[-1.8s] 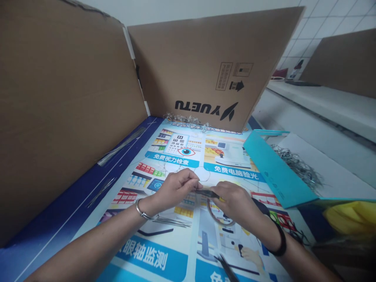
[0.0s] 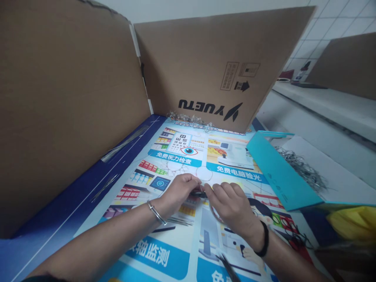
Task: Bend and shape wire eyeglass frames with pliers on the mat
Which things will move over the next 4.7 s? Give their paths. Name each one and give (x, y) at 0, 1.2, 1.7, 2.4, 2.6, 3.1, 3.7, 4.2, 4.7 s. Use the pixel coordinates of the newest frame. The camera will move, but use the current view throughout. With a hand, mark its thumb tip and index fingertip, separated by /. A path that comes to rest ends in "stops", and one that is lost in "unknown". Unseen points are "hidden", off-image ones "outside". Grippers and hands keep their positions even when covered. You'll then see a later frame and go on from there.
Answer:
black pliers with yellow handles: (205, 195) (205, 195) (205, 196) (205, 196) (205, 195) (205, 195) (208, 195) (209, 196) (214, 189)
thin silver wire frame: (200, 188) (200, 188) (201, 188) (201, 188) (201, 188) (201, 188) (204, 188) (203, 190) (195, 180)
left hand: (203, 180)/(202, 185) (203, 180)/(202, 185) (203, 181)/(202, 186) (202, 182)/(202, 187) (202, 182)/(201, 187) (202, 181)/(202, 185) (202, 181)/(205, 183) (203, 184)/(209, 189) (194, 173)/(195, 176)
right hand: (211, 194)/(205, 186) (212, 195)/(206, 187) (211, 195)/(206, 187) (210, 196)/(205, 187) (211, 196)/(205, 188) (211, 196)/(206, 188) (215, 196)/(211, 194) (214, 199)/(211, 197) (220, 188)/(215, 184)

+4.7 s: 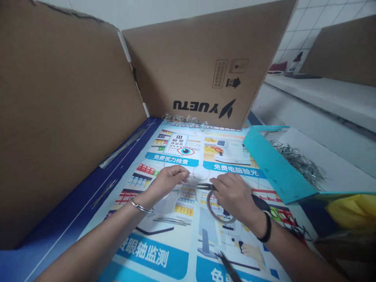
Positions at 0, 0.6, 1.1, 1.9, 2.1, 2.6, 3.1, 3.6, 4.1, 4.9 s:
black pliers with yellow handles: (210, 187) (217, 180) (216, 181) (216, 182) (216, 182) (215, 185) (213, 191) (209, 194) (207, 193) (204, 194)
thin silver wire frame: (190, 180) (186, 187) hidden hidden hidden hidden hidden hidden hidden hidden
thin silver wire frame: hidden hidden hidden (181, 190) (184, 188) (191, 183) (200, 194) (196, 193) (193, 193) (192, 195)
left hand: (188, 173)/(190, 176) (179, 180)/(182, 180) (172, 188)/(170, 192) (170, 191)/(169, 196) (171, 187)/(174, 191) (188, 179)/(188, 179) (201, 189)/(199, 193) (197, 185)/(199, 191) (191, 178)/(189, 185) (193, 179)/(190, 191)
right hand: (216, 186)/(211, 182) (221, 180)/(216, 177) (220, 181)/(216, 177) (220, 182)/(215, 178) (220, 182)/(215, 178) (219, 184)/(213, 180) (208, 194)/(209, 201) (209, 194)/(208, 197) (216, 190)/(209, 186) (213, 191)/(207, 187)

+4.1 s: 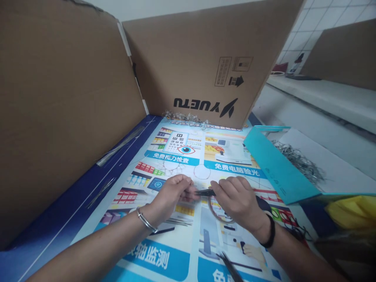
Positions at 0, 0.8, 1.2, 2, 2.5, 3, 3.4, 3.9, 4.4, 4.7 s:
black pliers with yellow handles: (209, 193) (206, 194) (206, 195) (208, 196) (210, 191) (200, 197) stops
left hand: (193, 177)/(191, 185) (195, 179)/(192, 190) (196, 180)/(192, 191) (193, 184)/(195, 191) (193, 177)/(195, 183) (196, 180)/(197, 187) (196, 181)/(198, 190) stops
right hand: (218, 190)/(210, 185) (215, 191)/(209, 186) (214, 191)/(208, 185) (216, 199)/(213, 199) (216, 190)/(213, 188) (209, 195)/(202, 187) stops

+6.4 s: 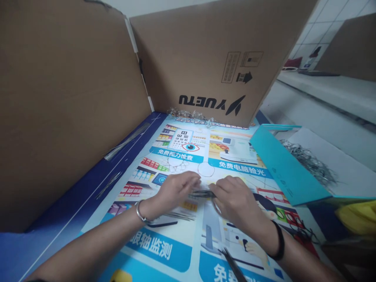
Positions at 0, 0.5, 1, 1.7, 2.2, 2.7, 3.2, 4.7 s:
black pliers with yellow handles: (209, 193) (232, 172) (229, 175) (228, 178) (226, 179) (236, 176) (232, 183) (221, 183)
thin silver wire frame: hidden hidden hidden (170, 176) (179, 171) (217, 169) (220, 179) (210, 180)
left hand: (196, 179)/(200, 184) (186, 186)/(185, 187) (164, 181)/(163, 183) (160, 179)/(162, 182) (169, 171)/(176, 170) (209, 166)/(210, 169) (217, 177)/(221, 178) (211, 168)/(209, 173)
right hand: (216, 192)/(211, 191) (232, 174)/(229, 169) (229, 176)/(226, 172) (229, 179)/(225, 174) (229, 180)/(224, 176) (230, 179)/(229, 182) (225, 186)/(228, 192) (230, 183)/(224, 176)

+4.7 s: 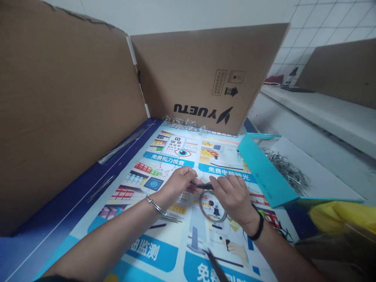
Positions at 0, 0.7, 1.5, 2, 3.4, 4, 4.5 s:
black pliers with yellow handles: (207, 186) (209, 186) (204, 189) (201, 191) (201, 190) (206, 192) (211, 184)
thin silver wire frame: (197, 183) (198, 181) (196, 184) (199, 183) (200, 183) (204, 185) (192, 172)
left hand: (198, 172)/(197, 177) (199, 171)/(199, 179) (198, 173)/(194, 177) (200, 178)/(200, 180) (200, 175)/(201, 179) (206, 182)/(210, 186) (192, 167)/(194, 169)
right hand: (215, 186)/(210, 179) (211, 188)/(210, 189) (213, 188)/(207, 182) (209, 188)/(205, 183) (211, 188)/(208, 187) (210, 194)/(210, 196) (209, 187)/(210, 188)

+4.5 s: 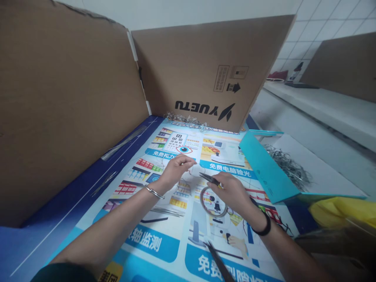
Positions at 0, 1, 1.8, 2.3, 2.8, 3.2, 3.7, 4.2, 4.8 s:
black pliers with yellow handles: (212, 179) (212, 180) (219, 171) (224, 168) (223, 168) (222, 169) (217, 175) (207, 175) (204, 176)
thin silver wire frame: (193, 168) (197, 173) (197, 170) (202, 164) (194, 157) (188, 169) (185, 166) (182, 166) (181, 167)
left hand: (194, 163)/(196, 165) (200, 172)/(200, 172) (195, 167)/(197, 169) (199, 162)/(200, 165) (192, 156)/(193, 157) (188, 165)/(185, 164) (182, 163)/(182, 166) (181, 161)/(181, 162) (180, 157)/(180, 161)
right hand: (210, 182)/(212, 184) (211, 182)/(212, 184) (218, 174)/(219, 176) (222, 170)/(221, 173) (221, 170)/(222, 175) (219, 170)/(222, 178) (218, 178)/(220, 179) (215, 177)/(214, 179) (213, 177)/(211, 180)

